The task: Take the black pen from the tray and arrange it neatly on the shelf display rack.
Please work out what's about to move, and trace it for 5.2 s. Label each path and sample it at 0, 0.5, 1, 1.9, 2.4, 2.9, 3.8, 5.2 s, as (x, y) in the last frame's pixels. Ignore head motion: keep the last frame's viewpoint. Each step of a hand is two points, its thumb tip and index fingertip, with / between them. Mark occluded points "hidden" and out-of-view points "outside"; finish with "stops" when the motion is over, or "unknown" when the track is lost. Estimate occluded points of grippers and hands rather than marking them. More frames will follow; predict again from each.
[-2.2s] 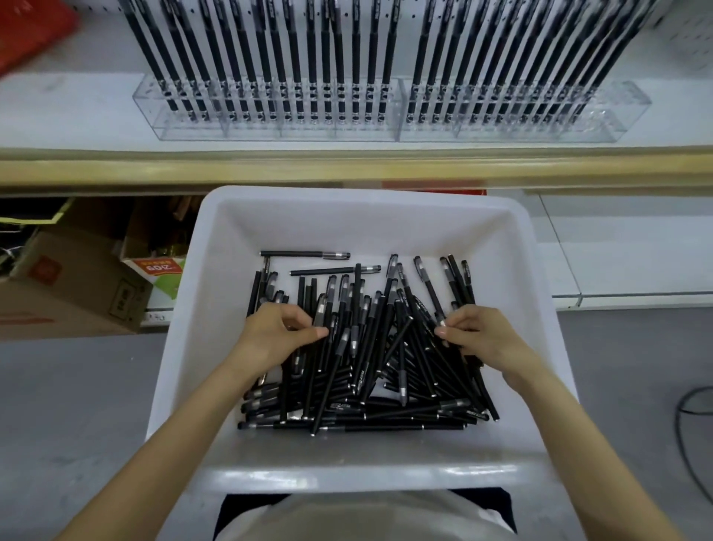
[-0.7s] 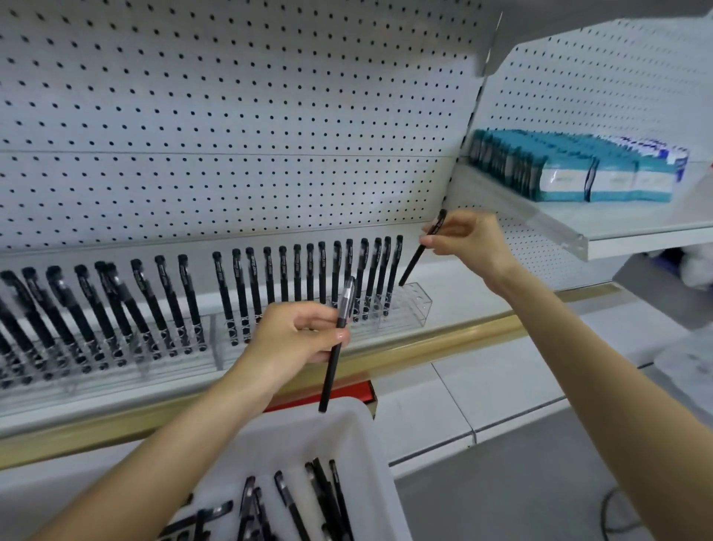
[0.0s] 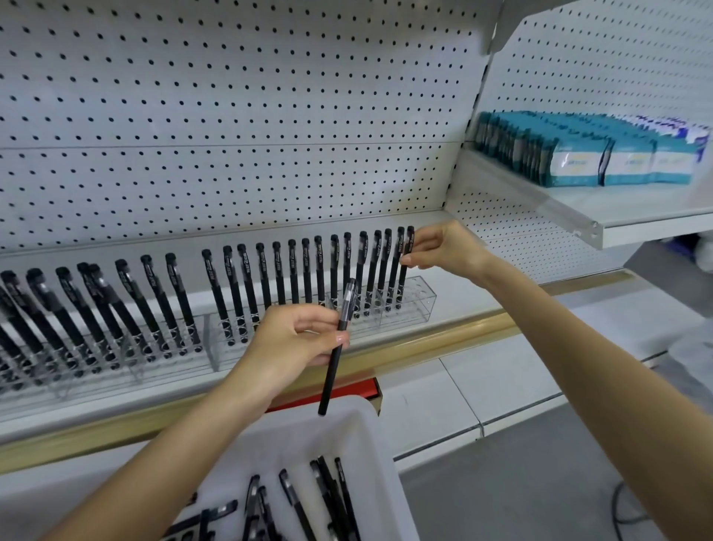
black capped pen: (336, 348) (343, 345) (381, 351) (440, 239) (417, 266) (415, 265) stops
left hand: (352, 333)/(351, 318) (355, 329)/(354, 315) (387, 336)/(393, 322) (386, 343)/(364, 289) (380, 360)/(357, 292) (377, 353)/(359, 292) outside/(203, 483) outside/(173, 520)
right hand: (402, 262)/(411, 260) (423, 248)/(421, 241) (386, 307)/(377, 306) (447, 219)/(455, 217) (419, 251)/(426, 245) (419, 255)/(418, 251) (312, 468)/(327, 415) outside

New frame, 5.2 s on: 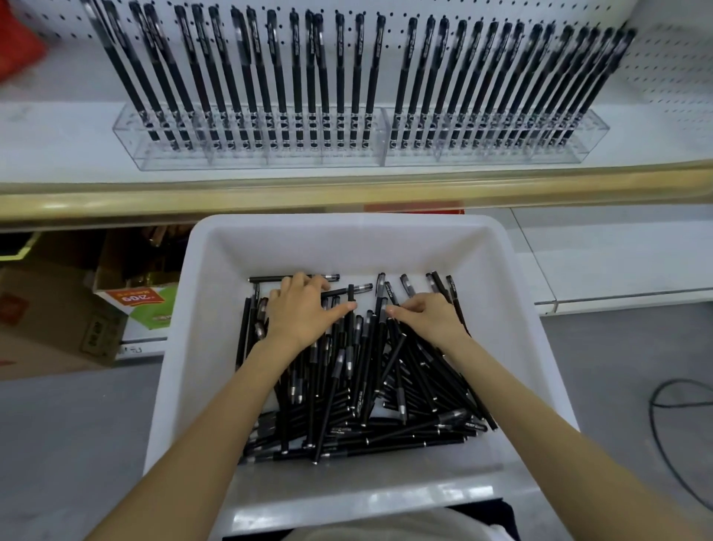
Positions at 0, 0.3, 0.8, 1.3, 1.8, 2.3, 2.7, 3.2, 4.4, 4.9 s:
black capped pen: (378, 340) (378, 340) (378, 340) (378, 337) (380, 334) (354, 273) (191, 98) (103, 18) (123, 84) (118, 84)
black capped pen: (329, 293) (328, 293) (334, 295) (339, 306) (343, 308) (277, 271) (83, 202) (77, 174) (99, 188) (105, 187)
left hand: (354, 301)/(328, 285) (357, 301)/(328, 290) (360, 301)/(332, 298) (360, 303)/(345, 314) (362, 303)/(346, 317) (293, 261)/(283, 275) (87, 180)/(91, 183) (75, 154)/(79, 148) (95, 167)/(103, 167) (99, 168)/(105, 164)
right hand: (384, 306)/(397, 315) (382, 300)/(393, 314) (384, 300)/(392, 310) (390, 296)/(398, 307) (394, 293)/(400, 306) (342, 255)/(339, 249) (166, 80)/(165, 16) outside (95, 52)/outside (77, 24)/outside

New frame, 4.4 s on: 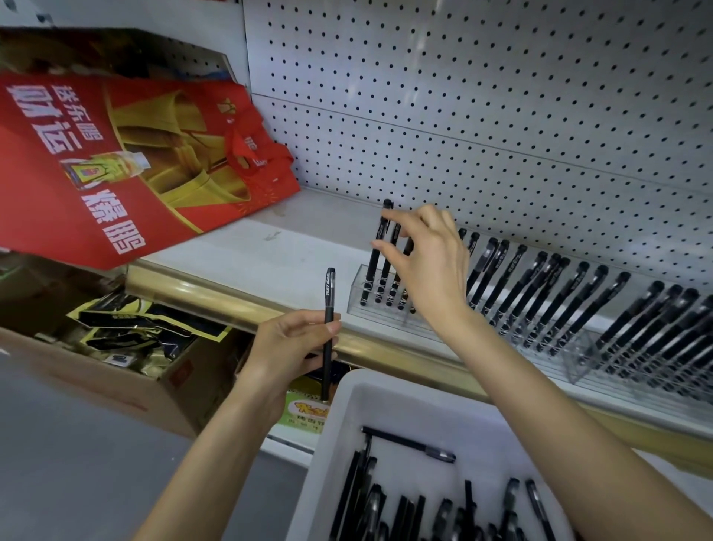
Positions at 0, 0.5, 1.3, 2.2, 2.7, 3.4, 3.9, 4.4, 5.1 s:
black capped pen: (328, 334) (333, 335) (377, 306) (389, 258) stops
left hand: (342, 324)/(340, 320) (344, 327)/(345, 320) (377, 335)/(382, 328) (377, 322)/(364, 273) (375, 320)/(364, 273) (443, 463)/(435, 395) outside/(428, 525) outside (443, 519)/(442, 534)
right hand: (375, 241)/(387, 207) (380, 228)/(389, 203) (385, 268)/(388, 240) (389, 239)/(405, 217) (388, 240)/(400, 214) (476, 422)/(482, 381) outside outside (558, 532)/(561, 532)

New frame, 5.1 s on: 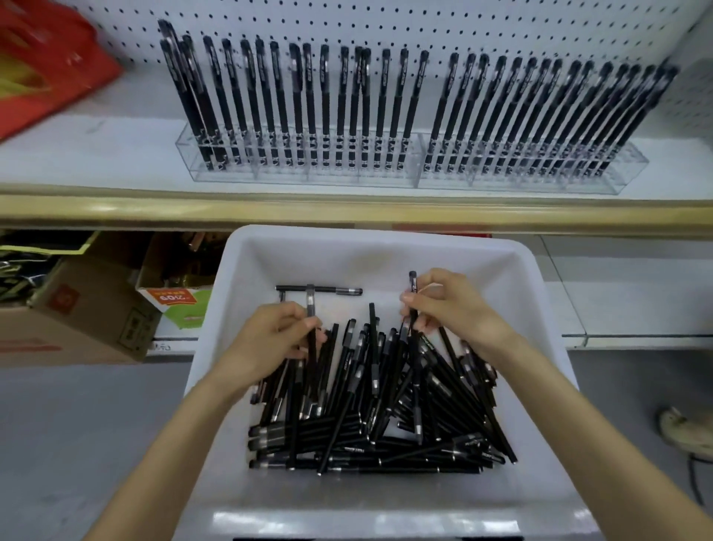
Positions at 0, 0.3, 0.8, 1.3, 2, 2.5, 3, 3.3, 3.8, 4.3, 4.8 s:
black capped pen: (414, 329) (310, 190) (204, 53) (214, 90) (222, 109) stops
black capped pen: (311, 340) (233, 254) (175, 185) (186, 203) (196, 208) (230, 187) (224, 141) (221, 34) (229, 96) (236, 111) (234, 111)
left hand: (313, 318)/(318, 330) (232, 239)/(238, 223) (172, 161)/(168, 143) (179, 176)/(171, 162) (188, 185)/(181, 170) (206, 156)/(196, 147) (223, 158)/(231, 151) (211, 164)/(198, 140) (226, 176)/(211, 145) (228, 182)/(210, 150) (270, 245)/(255, 187)
right hand: (402, 296)/(408, 298) (311, 170)/(303, 160) (174, 20)/outside (187, 54)/(195, 15) (199, 71)/(199, 36) (213, 108)/(197, 112) (201, 86)/(199, 36) outside (207, 60)/(218, 35) (220, 81)/(226, 44) (297, 187)/(297, 139)

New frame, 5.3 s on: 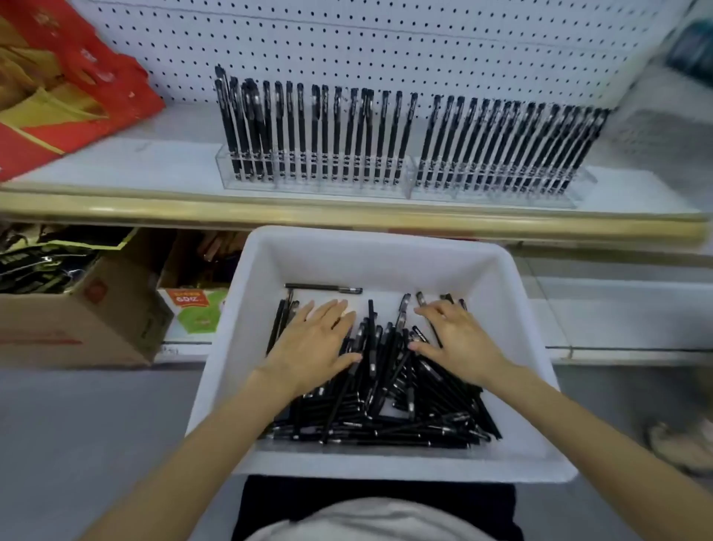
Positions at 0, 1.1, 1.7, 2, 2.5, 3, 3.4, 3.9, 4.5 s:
black capped pen: hidden (388, 356) (355, 239) (306, 144) (282, 90) (279, 129) (281, 137) stops
black capped pen: hidden (343, 373) (302, 251) (255, 189) (234, 164) (237, 168) (232, 163) (259, 184) (296, 126)
left hand: (363, 349)/(356, 303) (358, 360)/(347, 368) (302, 235)/(306, 239) (258, 173)/(255, 175) (239, 150)/(224, 147) (240, 152)/(228, 153) (231, 149)/(222, 154) (250, 165)/(253, 168) (253, 157)/(256, 150)
right hand: (409, 340)/(416, 305) (393, 315)/(404, 336) (359, 223)/(353, 214) (308, 125)/(299, 116) (266, 73)/(275, 16) (267, 111)/(274, 77) (272, 120)/(278, 79) (263, 115)/(256, 106) (287, 87)/(292, 60)

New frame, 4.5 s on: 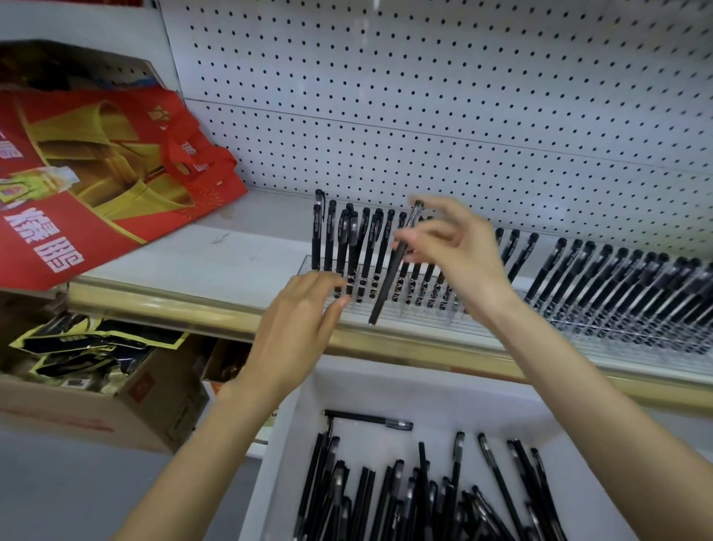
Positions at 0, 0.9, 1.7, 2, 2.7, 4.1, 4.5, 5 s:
black capped pen: (396, 263) (380, 261) stops
black capped pen: hidden hidden hidden hidden outside outside (505, 482) (460, 343)
black capped pen: hidden hidden hidden hidden outside (382, 536) (377, 435) (319, 356)
left hand: (344, 297)/(346, 282) (359, 322)/(343, 278) (381, 352)/(371, 299) (426, 440)/(413, 377) outside (405, 518)/(404, 519) (363, 434)/(363, 423) (307, 423)/(313, 380)
right hand: (401, 235)/(408, 204) (384, 239)/(390, 216) (410, 289)/(413, 251) (486, 446)/(488, 401) outside outside (521, 489)/(511, 469) (475, 317)/(473, 319)

